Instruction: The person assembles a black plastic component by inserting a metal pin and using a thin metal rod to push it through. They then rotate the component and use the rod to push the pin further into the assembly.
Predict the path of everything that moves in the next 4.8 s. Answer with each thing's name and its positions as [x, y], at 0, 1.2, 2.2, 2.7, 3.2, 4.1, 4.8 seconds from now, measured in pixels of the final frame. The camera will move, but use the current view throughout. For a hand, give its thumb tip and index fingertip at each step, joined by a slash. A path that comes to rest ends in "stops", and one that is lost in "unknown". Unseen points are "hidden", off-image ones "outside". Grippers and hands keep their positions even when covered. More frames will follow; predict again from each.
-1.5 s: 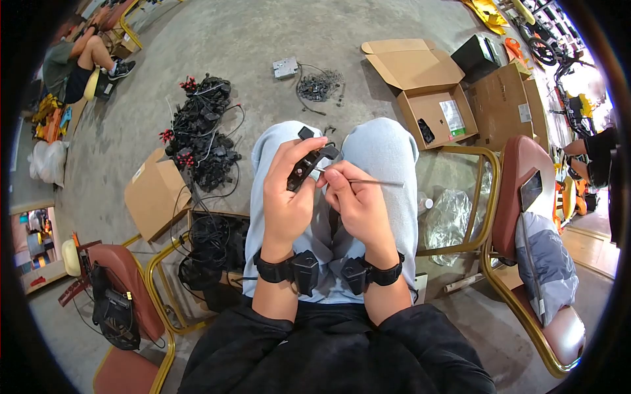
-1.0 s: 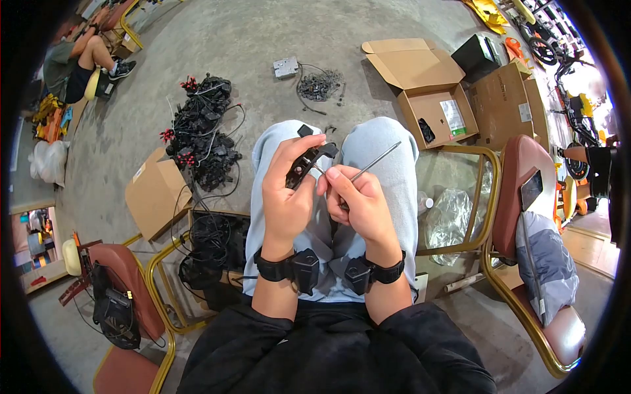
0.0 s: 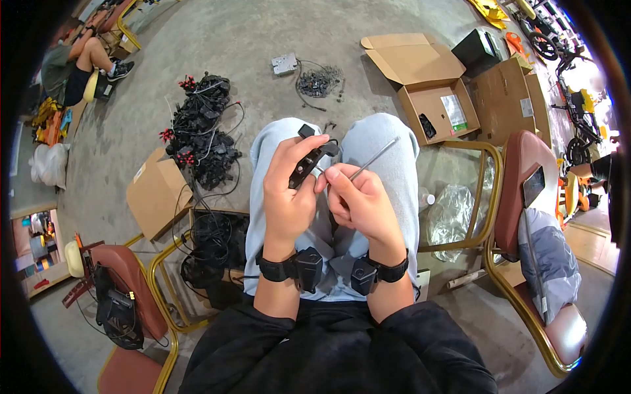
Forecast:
black plastic component with cable: [310, 162] [313, 162] [309, 163] [302, 157] [312, 163] [297, 160] [293, 176]
thin L-shaped metal rod (hex key): [363, 167] [362, 166] [363, 166] [365, 174] [363, 168] [355, 172] [350, 200]
left hand: [307, 176]/[320, 140] [308, 178]/[325, 141] [309, 176]/[319, 139] [308, 173]/[309, 134] [311, 177]/[323, 140] [305, 170]/[307, 135] [299, 191]/[306, 154]
right hand: [332, 171]/[321, 191] [340, 165]/[328, 192] [333, 168]/[322, 189] [333, 167]/[322, 183] [336, 165]/[335, 194] [325, 181]/[328, 179] [323, 202]/[319, 196]

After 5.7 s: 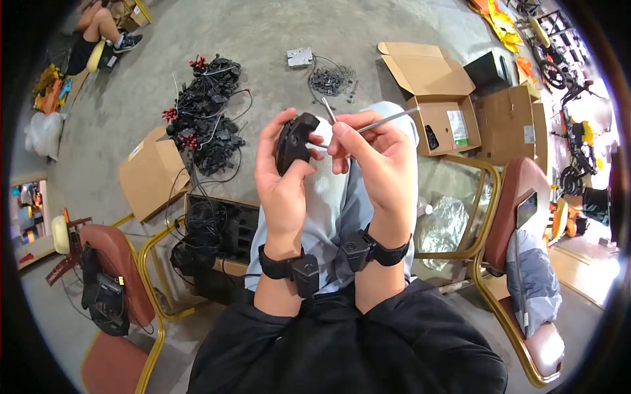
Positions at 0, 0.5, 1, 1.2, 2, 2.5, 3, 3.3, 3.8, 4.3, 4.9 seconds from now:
black plastic component with cable: [294, 142] [401, 117] [342, 131] [330, 135] [333, 142] [340, 136] stops
thin L-shaped metal rod (hex key): [369, 127] [476, 152] [400, 156] [380, 156] [384, 159] [384, 154] [386, 152] [382, 152] stops
left hand: [309, 165]/[294, 112] [406, 140]/[406, 85] [343, 148]/[353, 108] [335, 148]/[345, 113] [332, 153]/[348, 121] [336, 150]/[354, 112] [336, 148]/[345, 99] [338, 150]/[355, 109] [333, 148]/[352, 111] [332, 145]/[350, 110] [349, 136]/[351, 107]
right hand: [342, 129]/[337, 125] [465, 144]/[452, 137] [381, 161]/[371, 158] [360, 164]/[354, 165] [366, 162]/[361, 167] [367, 156]/[363, 163] [364, 158]/[359, 156] [364, 156]/[361, 162] [360, 155]/[356, 159] [356, 156]/[353, 155] [362, 152]/[357, 155]

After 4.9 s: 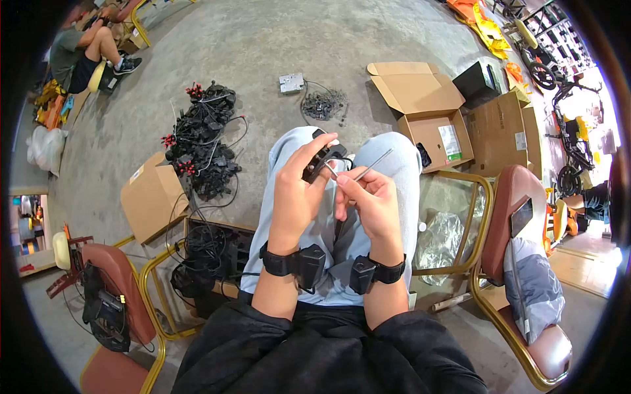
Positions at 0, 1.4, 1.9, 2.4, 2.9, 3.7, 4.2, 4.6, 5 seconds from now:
thin L-shaped metal rod (hex key): [362, 174] [362, 176] [361, 177] [364, 183] [368, 185] [366, 182] [370, 185] [372, 183] [368, 180]
right hand: [343, 178]/[339, 181] [344, 179]/[332, 182] [346, 180]/[330, 182] [345, 179]/[329, 184] [337, 183]/[324, 186] [343, 176]/[330, 188] [338, 180]/[330, 185] [342, 182]/[335, 177] [345, 187]/[337, 192]

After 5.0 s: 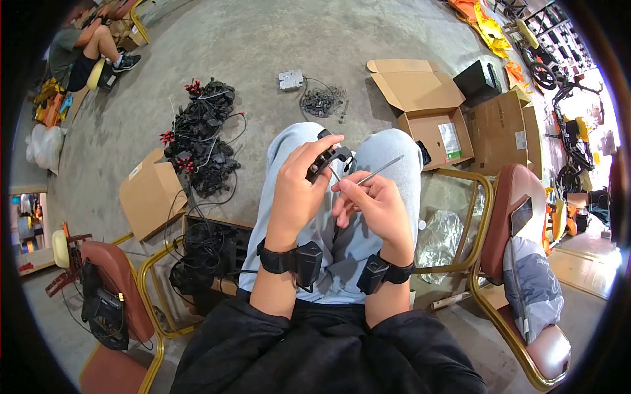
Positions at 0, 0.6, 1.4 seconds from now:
right hand: [344, 184]/[336, 189] [339, 177]/[336, 173] [346, 174]/[337, 178]

